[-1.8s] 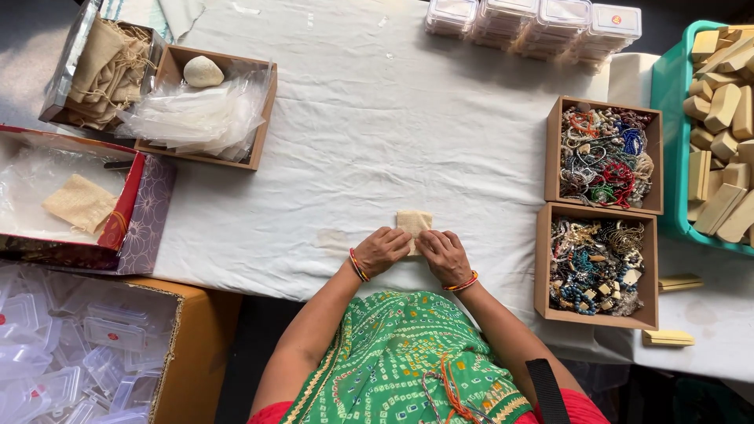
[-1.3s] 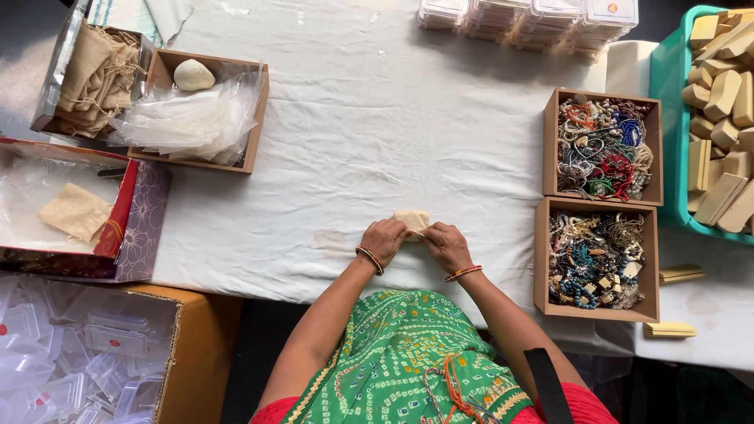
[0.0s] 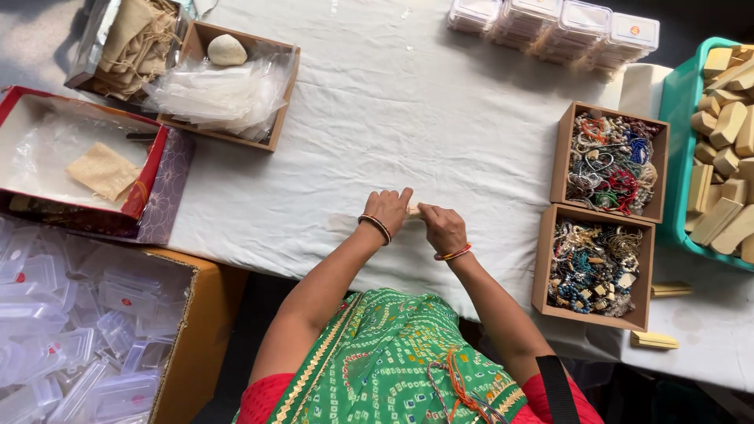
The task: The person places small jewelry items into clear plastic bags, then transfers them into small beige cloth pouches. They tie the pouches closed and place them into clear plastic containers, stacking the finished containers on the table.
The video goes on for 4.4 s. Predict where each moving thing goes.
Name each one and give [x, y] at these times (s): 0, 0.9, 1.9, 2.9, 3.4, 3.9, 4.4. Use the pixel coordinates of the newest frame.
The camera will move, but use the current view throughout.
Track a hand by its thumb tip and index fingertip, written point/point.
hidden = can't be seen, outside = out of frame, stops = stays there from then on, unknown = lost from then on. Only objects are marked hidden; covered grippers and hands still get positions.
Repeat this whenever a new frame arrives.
small beige cloth pouch: [413, 211] [351, 196] [415, 208] [409, 232] [417, 238] [426, 243] hidden
clear plastic container with round sticker: hidden [141, 278] [400, 203] [417, 223] stops
left hand: [401, 206]/[403, 194] [169, 294]/[106, 258] [391, 209]/[386, 212] [402, 237]/[403, 219] [412, 237]/[402, 227] [417, 238]/[427, 227] [421, 241]/[426, 227]
right hand: [428, 216]/[421, 205] [356, 199]/[358, 188] [418, 216]/[421, 205] [419, 236]/[411, 223] [421, 233]/[432, 227] [434, 250]/[438, 246] [425, 241]/[432, 244]

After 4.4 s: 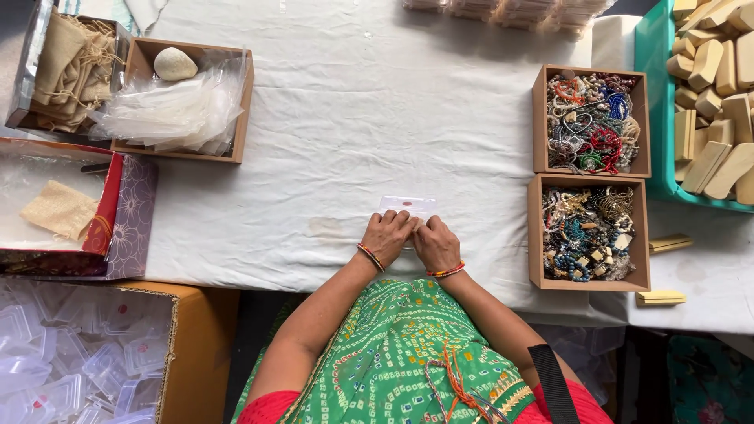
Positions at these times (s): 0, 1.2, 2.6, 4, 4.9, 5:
clear plastic container with round sticker: [406, 218] [416, 213] outside stops
left hand: [410, 233]/[414, 218] [403, 218]/[405, 197] [396, 199]/[386, 156] [458, 184]/[453, 171] [417, 215]/[411, 211] [415, 215]/[409, 213]
right hand: [415, 231]/[422, 233] [429, 223]/[436, 190] outside [471, 172]/[466, 168] [556, 143]/[554, 132] [558, 139]/[555, 130]

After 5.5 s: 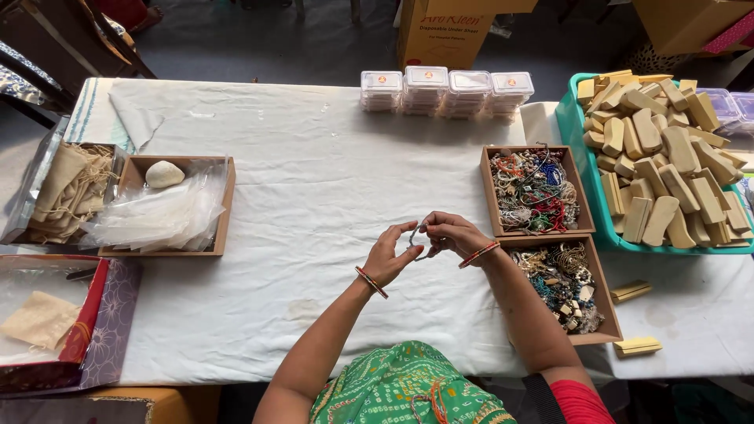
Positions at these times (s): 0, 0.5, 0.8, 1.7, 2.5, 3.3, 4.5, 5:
dark grey beaded bracelet: [417, 241] [375, 253] [392, 263] [360, 272] [276, 263] [296, 268] [390, 271] [371, 288]
small clear plastic bag: hidden hidden hidden hidden hidden hidden [326, 268] [354, 262]
left hand: [421, 247]/[415, 225] [363, 236]/[373, 233] [384, 263]/[391, 273] [358, 276]/[358, 276] [278, 262]/[279, 258] [168, 193]/[164, 196] [346, 300]/[339, 290] [355, 280]/[342, 269]
right hand: [429, 225]/[425, 230] [381, 255]/[383, 260] [391, 248]/[395, 251] [365, 271]/[363, 268] [285, 270]/[282, 262] [304, 269]/[306, 264] [396, 275]/[401, 270] [374, 291]/[363, 278]

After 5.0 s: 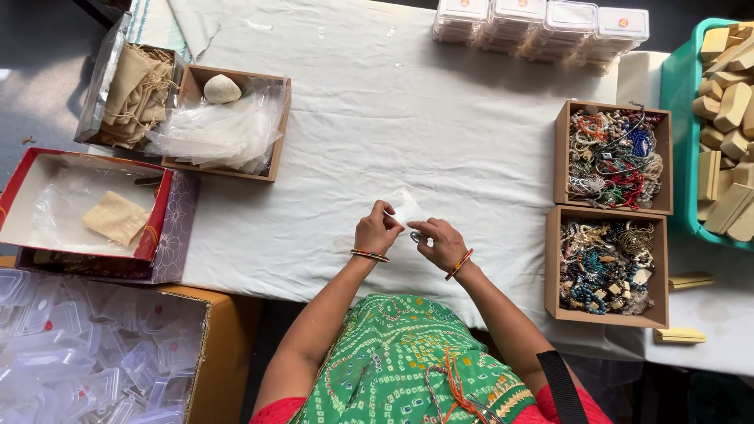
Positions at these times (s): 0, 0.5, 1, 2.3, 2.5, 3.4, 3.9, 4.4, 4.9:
small beige cloth pouch: [115, 218] [115, 218] [115, 218] [115, 218] [115, 218] [115, 218] [108, 190] [340, 178] [397, 192]
dark grey beaded bracelet: [417, 237] [427, 241] [415, 232] [350, 219] [354, 209] hidden hidden hidden hidden
small clear plastic bag: [403, 208] [423, 224] [414, 231] [353, 210] [355, 192] [350, 210] [352, 220] [382, 200] [431, 223]
left hand: [402, 226]/[390, 213] [413, 232]/[423, 225] [412, 239]/[419, 227] [347, 208]/[349, 202] [341, 212]/[347, 200] [155, 174]/[149, 174] [116, 201]/[111, 201] [352, 191]/[347, 190] [411, 219]/[419, 202]
right hand: [420, 240]/[411, 225] [433, 243]/[425, 238] [425, 240]/[422, 234] [358, 228]/[354, 211] [364, 213]/[363, 204] [356, 217]/[359, 206] [356, 224]/[361, 215] [382, 205]/[392, 190] [418, 217]/[429, 218]

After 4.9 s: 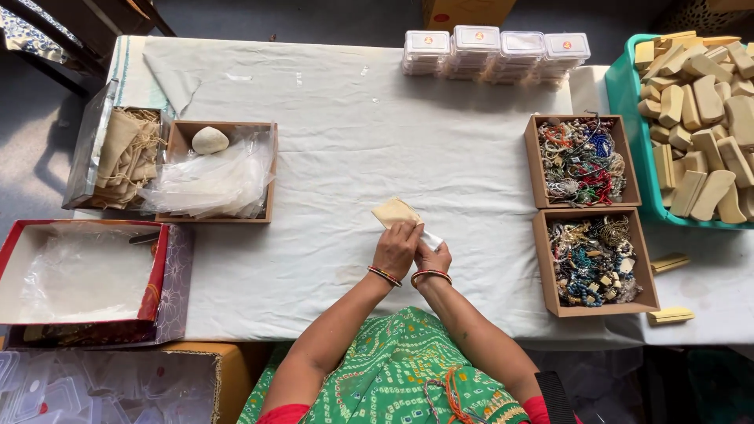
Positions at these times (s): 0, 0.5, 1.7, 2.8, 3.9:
small beige cloth pouch: [396, 216] [421, 233] [417, 241] stops
left hand: [414, 239]/[420, 223] [431, 261]/[439, 251] [411, 258]/[413, 248] [417, 257]/[417, 250] [416, 256]/[417, 233]
right hand: [418, 237]/[427, 237] [430, 248]/[437, 244] [433, 261]/[432, 248] [431, 262]/[425, 258] [427, 257]/[421, 250]

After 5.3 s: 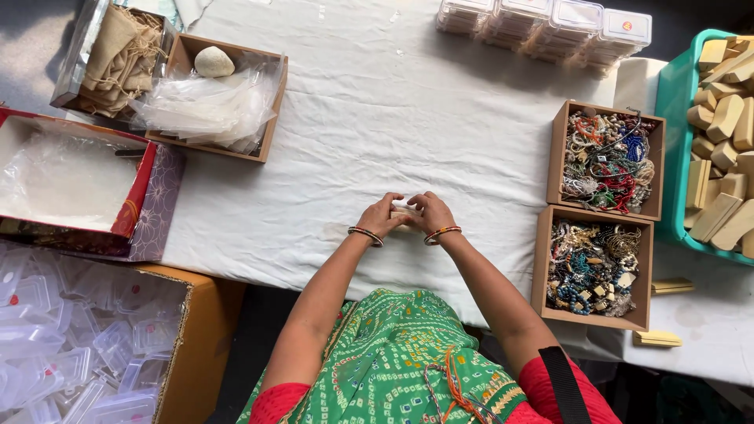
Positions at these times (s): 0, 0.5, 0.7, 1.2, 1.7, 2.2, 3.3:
small beige cloth pouch: [403, 211] [405, 216] [395, 211] [340, 214] [368, 238] [391, 244] [426, 243]
clear plastic container: hidden hidden hidden [113, 273] [376, 229] [390, 236] [425, 240]
left hand: [407, 211]/[400, 199] [143, 251]/[129, 250] [134, 300]/[126, 293] [103, 262]/[93, 254] [369, 206]/[363, 199] [387, 244]/[380, 223] [418, 244]/[417, 228]
right hand: [406, 217]/[411, 207] [408, 220]/[419, 211] [398, 209]/[409, 207] [346, 216]/[355, 206] [374, 237]/[369, 228] [394, 258]/[388, 248] [445, 245]/[445, 221]

